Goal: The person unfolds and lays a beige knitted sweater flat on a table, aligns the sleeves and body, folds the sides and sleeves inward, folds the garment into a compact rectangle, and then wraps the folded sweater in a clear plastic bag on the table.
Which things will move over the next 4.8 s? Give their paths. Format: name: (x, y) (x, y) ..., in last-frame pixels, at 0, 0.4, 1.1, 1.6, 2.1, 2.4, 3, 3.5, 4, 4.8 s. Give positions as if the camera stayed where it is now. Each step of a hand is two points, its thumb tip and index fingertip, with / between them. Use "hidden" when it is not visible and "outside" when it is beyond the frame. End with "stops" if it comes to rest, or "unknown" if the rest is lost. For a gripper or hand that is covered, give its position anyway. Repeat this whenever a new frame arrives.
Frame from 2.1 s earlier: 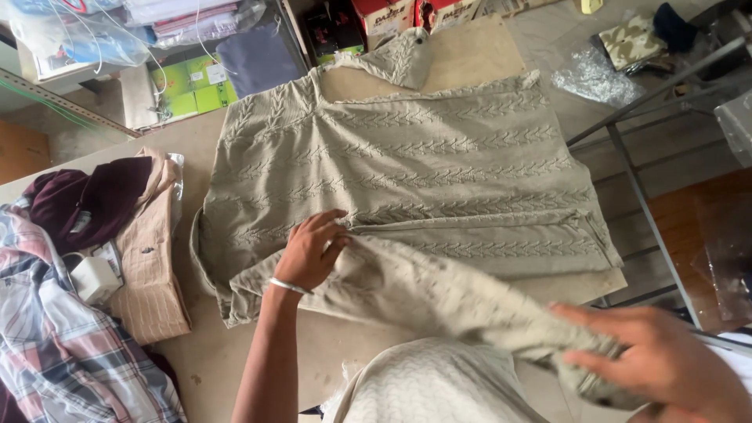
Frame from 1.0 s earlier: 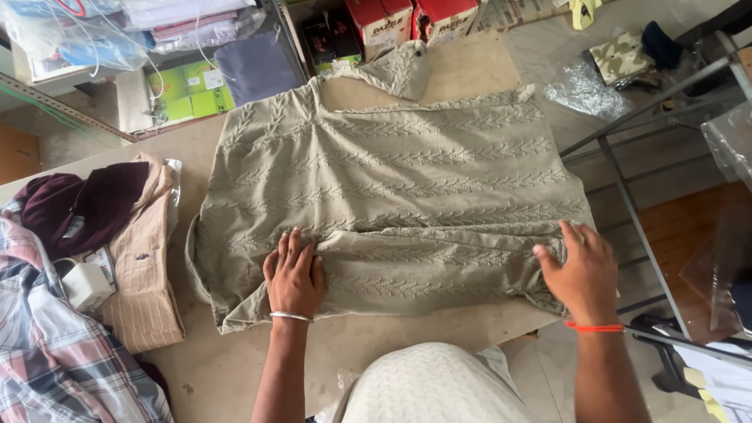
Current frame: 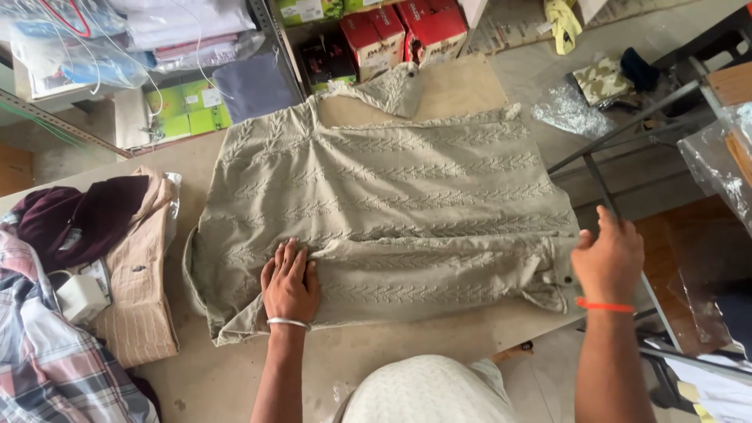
beige cable-knit buttoned sweater: (382, 221) (383, 222) (385, 221) (384, 223) (395, 259) (396, 260) (400, 256) (399, 258) (387, 262) (388, 282)
left hand: (310, 263)/(304, 247) (307, 263)/(306, 255) (305, 270)/(289, 249) (304, 275)/(280, 248) (313, 329)/(285, 301) (316, 331)/(284, 304) (375, 288)/(352, 255) (296, 230)/(297, 221) (249, 191)/(231, 179) (242, 277)/(234, 268)
right hand: (588, 233)/(597, 216) (543, 248)/(566, 235) (506, 241)/(538, 215) (505, 243)/(532, 216) (515, 281)/(539, 253) (515, 284)/(541, 254) (494, 268)/(511, 237) (527, 218)/(536, 198) (493, 163)/(489, 154) (550, 232)/(539, 225)

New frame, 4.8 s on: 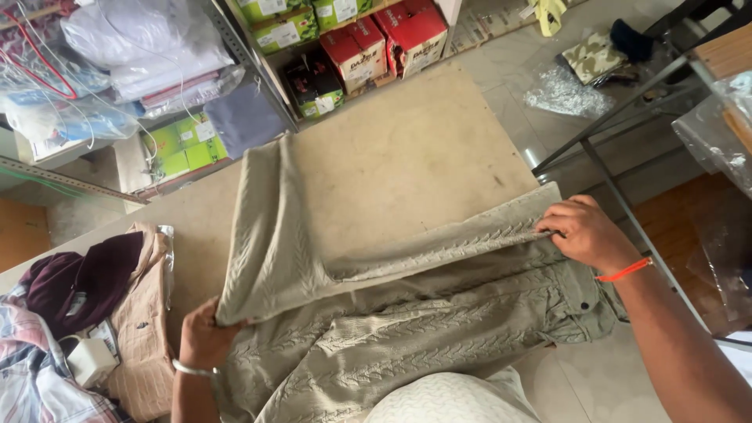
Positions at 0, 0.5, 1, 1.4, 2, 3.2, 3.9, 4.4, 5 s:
beige cable-knit buttoned sweater: (394, 305) (398, 303) (400, 305) (403, 298) (401, 284) (395, 281) (403, 281) stops
left hand: (247, 318)/(238, 310) (257, 345)/(259, 329) (288, 300)/(286, 283) (413, 288)/(401, 251) (397, 273)/(398, 262) (309, 190)/(270, 162) (401, 321)/(414, 291) (331, 282)/(323, 260) (254, 272)/(256, 261)
right hand: (552, 239)/(540, 232) (568, 251)/(553, 248) (491, 230)/(501, 206) (467, 223)/(488, 189) (486, 247)/(483, 228) (496, 227)/(516, 198) (499, 230)/(517, 200) (414, 283)/(428, 212) (510, 199)/(499, 191)

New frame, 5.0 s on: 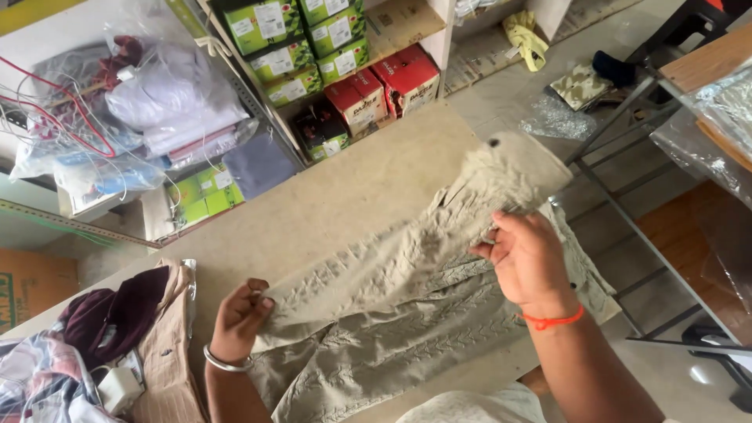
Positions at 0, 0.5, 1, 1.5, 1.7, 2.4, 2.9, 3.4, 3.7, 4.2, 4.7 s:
beige cable-knit buttoned sweater: (411, 300) (408, 304) (405, 300) (404, 289) (401, 290) (400, 299) (392, 299) (392, 298) (388, 296) (379, 312) (388, 306)
left hand: (268, 301)/(270, 291) (311, 281)/(313, 279) (341, 263)/(340, 265) (312, 290)/(307, 276) (285, 297)/(284, 283) (267, 304)/(262, 280) (335, 296)/(317, 270) (336, 293)/(319, 267) (335, 290)/(315, 265) (433, 265)/(417, 265) (439, 255)/(432, 251)
right hand: (499, 215)/(487, 208) (492, 227)/(490, 225) (554, 207)/(538, 204) (564, 211)/(548, 197) (571, 219)/(556, 209) (556, 225)/(560, 220) (546, 221)/(573, 215) (537, 225)/(556, 208) (511, 227)/(514, 211) (428, 343)/(427, 320) (467, 356)/(488, 280)

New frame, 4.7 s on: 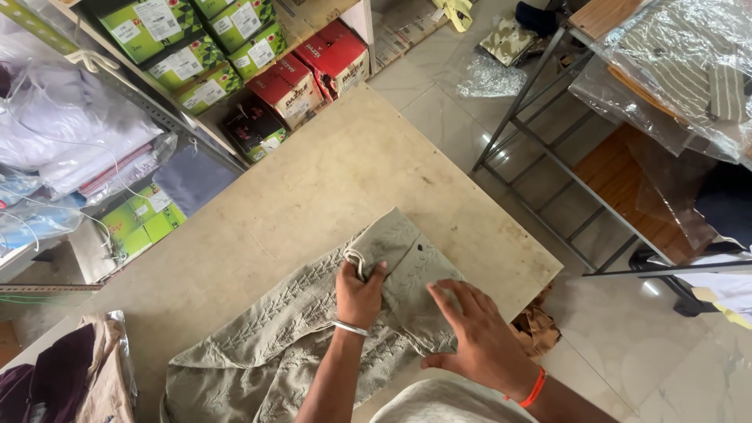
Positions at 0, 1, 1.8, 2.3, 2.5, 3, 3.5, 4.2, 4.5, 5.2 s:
beige cable-knit buttoned sweater: (335, 329) (286, 359) (342, 335) (332, 320) (327, 319) (340, 314) (339, 321) (338, 332) stops
left hand: (383, 262)/(377, 258) (231, 321)/(231, 305) (429, 314)/(412, 256) (391, 381)/(364, 330) (382, 381)/(362, 330) (369, 355)/(365, 332) (357, 347)/(351, 315) (324, 367)/(293, 339) stops
right hand: (421, 367)/(430, 284) (382, 386)/(363, 318) (496, 269)/(491, 264) (420, 268)/(431, 215) (467, 246)/(466, 216) (493, 253)/(521, 221) (475, 250)/(496, 212) (419, 331)/(428, 319) (432, 287)/(437, 275) (478, 254)/(475, 218)

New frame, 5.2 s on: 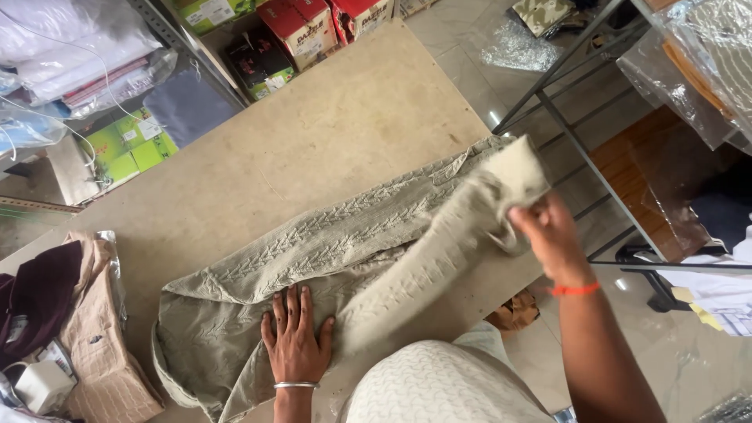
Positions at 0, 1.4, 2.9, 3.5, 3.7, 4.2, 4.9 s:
beige cable-knit buttoned sweater: (353, 282) (370, 272) (360, 204) (368, 203) (373, 221) (358, 244) (338, 269)
left hand: (330, 319)/(302, 286) (281, 336)/(228, 344) (455, 344)/(482, 295) (452, 308)/(468, 293) (415, 342)/(446, 317) (384, 379)/(384, 354) (330, 387)/(323, 365)
right hand: (510, 223)/(511, 187) (475, 210)/(482, 176) (516, 243)/(528, 239) (528, 250)/(526, 199) (531, 277)/(538, 202) (531, 320)/(517, 305) (488, 357)/(471, 336)

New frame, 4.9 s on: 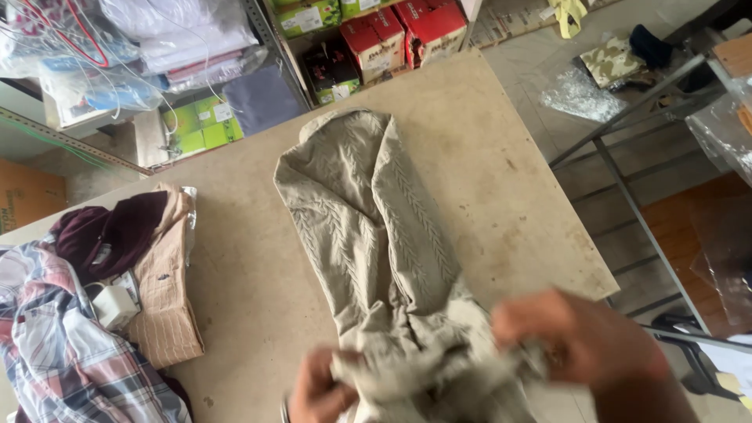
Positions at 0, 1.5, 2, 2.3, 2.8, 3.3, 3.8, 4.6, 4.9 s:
beige cable-knit buttoned sweater: (382, 270) (359, 237) (351, 239) (352, 239) (353, 242) stops
left hand: (353, 383)/(349, 362) (361, 329)/(319, 309) (317, 337)/(309, 313) (349, 284)/(324, 262) (326, 283)/(324, 273) (331, 283)/(327, 270) (327, 288)/(324, 278) (320, 258)/(306, 248) (294, 248)/(293, 245)
right hand: (519, 374)/(506, 349) (426, 296)/(446, 241) (419, 314)/(425, 258) (414, 309)/(418, 259) (416, 282)/(415, 253) (410, 283)/(417, 241) (451, 273)/(450, 254) (406, 242)/(424, 211) (400, 218)/(404, 202)

